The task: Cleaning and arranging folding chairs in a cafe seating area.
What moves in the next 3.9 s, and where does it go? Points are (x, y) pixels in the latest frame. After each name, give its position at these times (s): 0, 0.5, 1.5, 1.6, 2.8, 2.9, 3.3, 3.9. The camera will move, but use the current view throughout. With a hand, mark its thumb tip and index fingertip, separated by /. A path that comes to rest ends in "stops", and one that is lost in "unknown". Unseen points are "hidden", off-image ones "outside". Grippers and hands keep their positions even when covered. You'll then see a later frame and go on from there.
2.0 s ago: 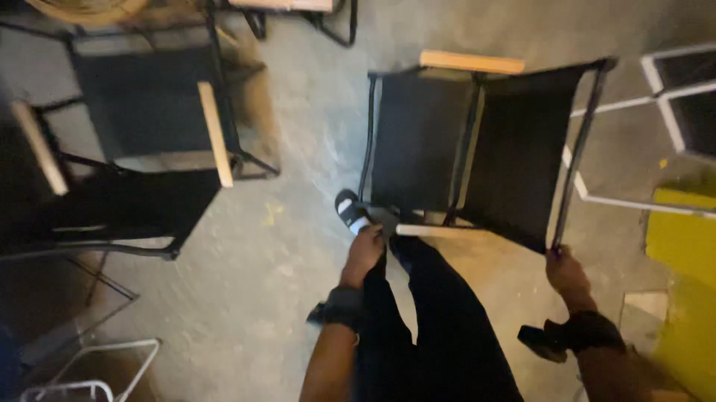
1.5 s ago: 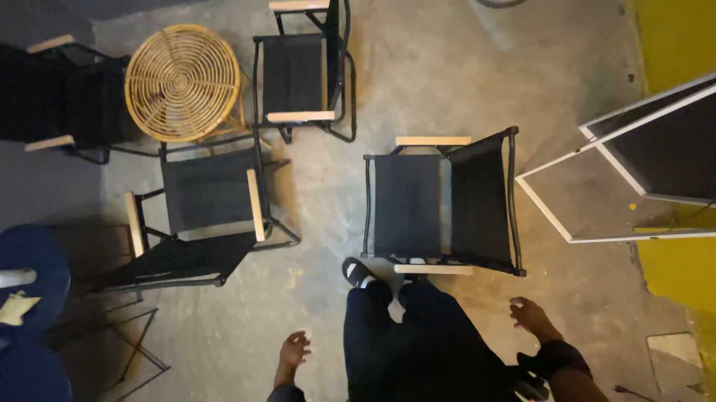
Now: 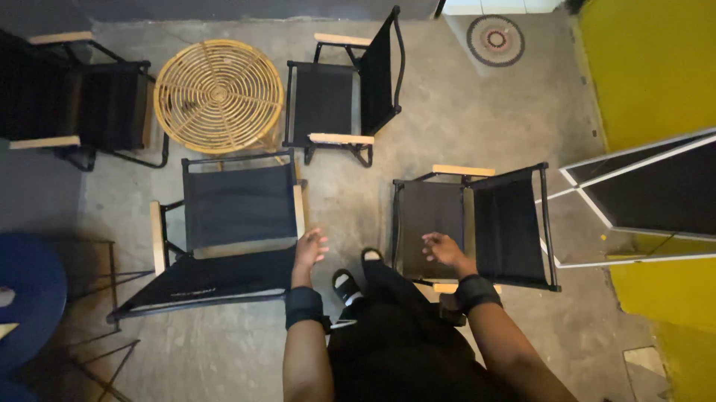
black folding chair with wooden armrests: (341, 98) (341, 98) (341, 98) (341, 98) (341, 98) (341, 98) (355, 96) (345, 72)
left hand: (317, 232)/(319, 227) (312, 197)/(314, 196) (307, 135)/(316, 137) (305, 137)/(310, 143) (314, 144)/(308, 139) (318, 142)/(311, 135) (326, 148)/(321, 150) (326, 129)/(323, 133)
right hand: (427, 239)/(422, 237) (435, 205)/(429, 201) (428, 140)/(424, 144) (428, 135)/(424, 139) (398, 118)/(404, 125) (400, 116)/(404, 123) (399, 108)/(405, 120) (399, 71)/(408, 77)

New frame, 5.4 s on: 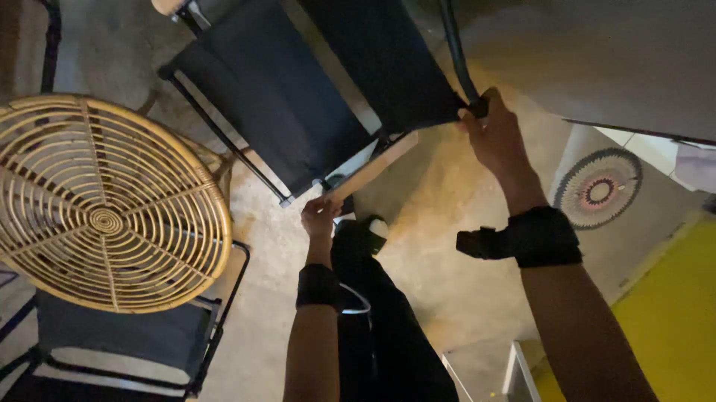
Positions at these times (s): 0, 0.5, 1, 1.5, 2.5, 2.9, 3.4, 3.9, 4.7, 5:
black folding chair with wooden armrests: (319, 78) (289, 45) (237, 41) (228, 54) (270, 81) stops
left hand: (331, 198)/(328, 197) (312, 168)/(308, 167) (271, 132)/(266, 131) (270, 126)/(263, 124) (274, 340)/(273, 332) outside outside outside outside outside
right hand: (463, 111)/(477, 106) (416, 19)/(430, 8) outside (367, 51)/(367, 41) (487, 357)/(485, 347) (479, 387)/(476, 374) outside outside outside outside

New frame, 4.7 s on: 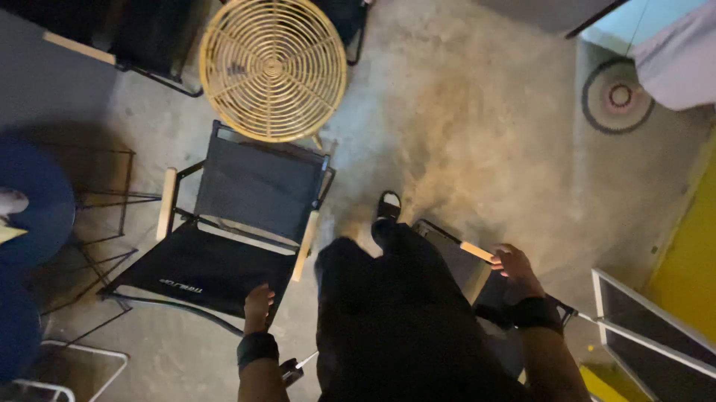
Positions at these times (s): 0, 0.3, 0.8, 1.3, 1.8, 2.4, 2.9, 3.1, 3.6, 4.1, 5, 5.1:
left hand: (266, 283)/(271, 285) (246, 273)/(245, 267) (197, 361)/(196, 353) outside outside outside (39, 387)/(50, 375) outside/(9, 375) outside outside outside outside
right hand: (497, 250)/(493, 246) (475, 258)/(473, 252) (424, 290)/(419, 279) (396, 282)/(392, 282) (360, 303)/(356, 295) (54, 356)/(57, 338) outside outside outside outside outside outside

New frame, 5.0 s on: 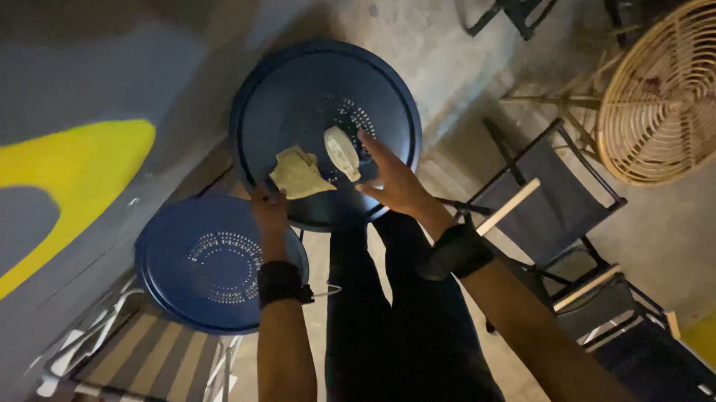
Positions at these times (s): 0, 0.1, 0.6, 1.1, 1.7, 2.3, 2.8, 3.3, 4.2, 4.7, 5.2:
yellow cleaning cloth: (299, 174) (299, 174) (300, 174) (305, 190) (267, 243) (227, 276) (200, 288) (186, 298) (217, 254) (239, 161) (262, 101)
white spray bottle: (341, 153) (341, 153) (345, 162) (423, 225) (466, 276) (468, 279) (453, 274) (452, 282) (477, 276) (485, 273) (454, 269)
left hand: (284, 191)/(263, 183) (291, 189)/(265, 179) (299, 185)/(278, 174) (303, 201)/(289, 195) (270, 260)/(253, 257) (233, 289)/(211, 292) (211, 302)/(185, 307) (195, 307)/(169, 313) (224, 267)/(202, 268) (242, 175)/(234, 169) (260, 114)/(252, 101)
right hand: (360, 185)/(364, 132) (346, 181)/(352, 121) (330, 172)/(329, 135) (404, 215)/(402, 196) (460, 296)/(457, 288) (464, 312)/(462, 304) (438, 314)/(437, 305) (429, 327)/(424, 318) (472, 274)/(464, 268) (478, 260)/(476, 245) (439, 247)/(438, 237)

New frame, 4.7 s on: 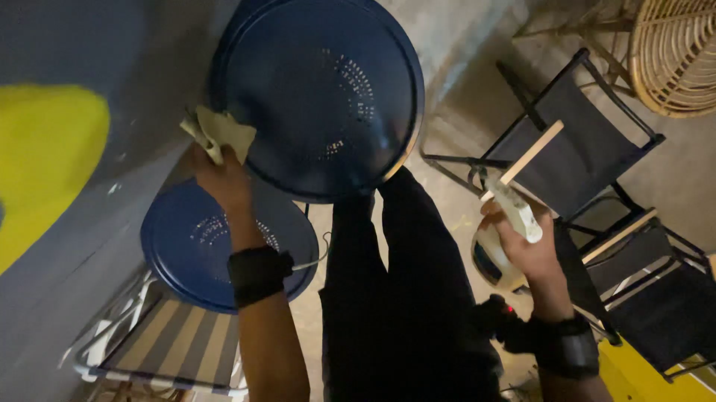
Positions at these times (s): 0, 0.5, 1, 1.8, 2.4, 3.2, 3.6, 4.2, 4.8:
yellow cleaning cloth: (220, 133) (235, 62) (251, 39) (369, 38) (391, 143) (305, 194) (221, 90) (348, 46) (395, 147)
white spray bottle: (505, 229) (468, 214) (458, 192) (473, 174) (469, 178) (460, 187) (454, 190) (455, 194) (461, 194)
left hand: (226, 148)/(217, 142) (237, 77)/(226, 63) (257, 59)/(241, 41) (373, 68)/(372, 50) (388, 165)/(396, 151) (303, 209)/(301, 198) (236, 110)/(212, 90) (350, 62)/(350, 52) (390, 174)/(402, 158)
right hand: (495, 214)/(491, 198) (450, 205)/(448, 194) (442, 182)/(440, 174) (473, 154)/(473, 135) (471, 161)/(469, 144) (458, 168)/(458, 151) (455, 175)/(454, 157) (455, 178)/(452, 164) (461, 176)/(459, 167)

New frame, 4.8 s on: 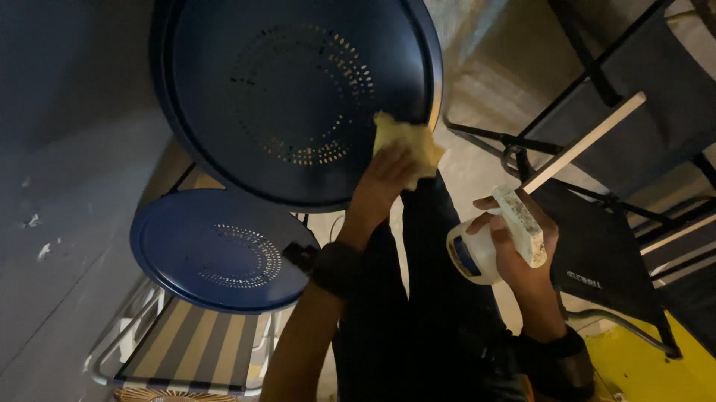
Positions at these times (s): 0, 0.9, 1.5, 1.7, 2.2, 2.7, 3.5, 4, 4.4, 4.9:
yellow cleaning cloth: (407, 147) (243, 171) (216, 43) (225, 56) (243, 155) (317, 183) (226, 43) (298, 104) (338, 176) (344, 136)
white spray bottle: (492, 239) (481, 246) (476, 240) (478, 240) (480, 242) (468, 247) (486, 246) (484, 245) stops
left hand: (402, 182)/(416, 161) (240, 188)/(242, 178) (202, 61)/(194, 49) (201, 74)/(198, 71) (252, 184)/(251, 158) (333, 206)/(325, 179) (229, 47)/(224, 40) (305, 134)/(313, 117) (339, 205)/(349, 188) (332, 155)/(337, 142)
right hand: (494, 214)/(491, 198) (482, 229)/(480, 206) (480, 223)/(480, 196) (483, 219)/(479, 199) (484, 218)/(481, 198) (472, 224)/(470, 205) (490, 228)/(488, 208) (488, 221)/(484, 208) (479, 221)/(474, 208) (483, 221)/(476, 208)

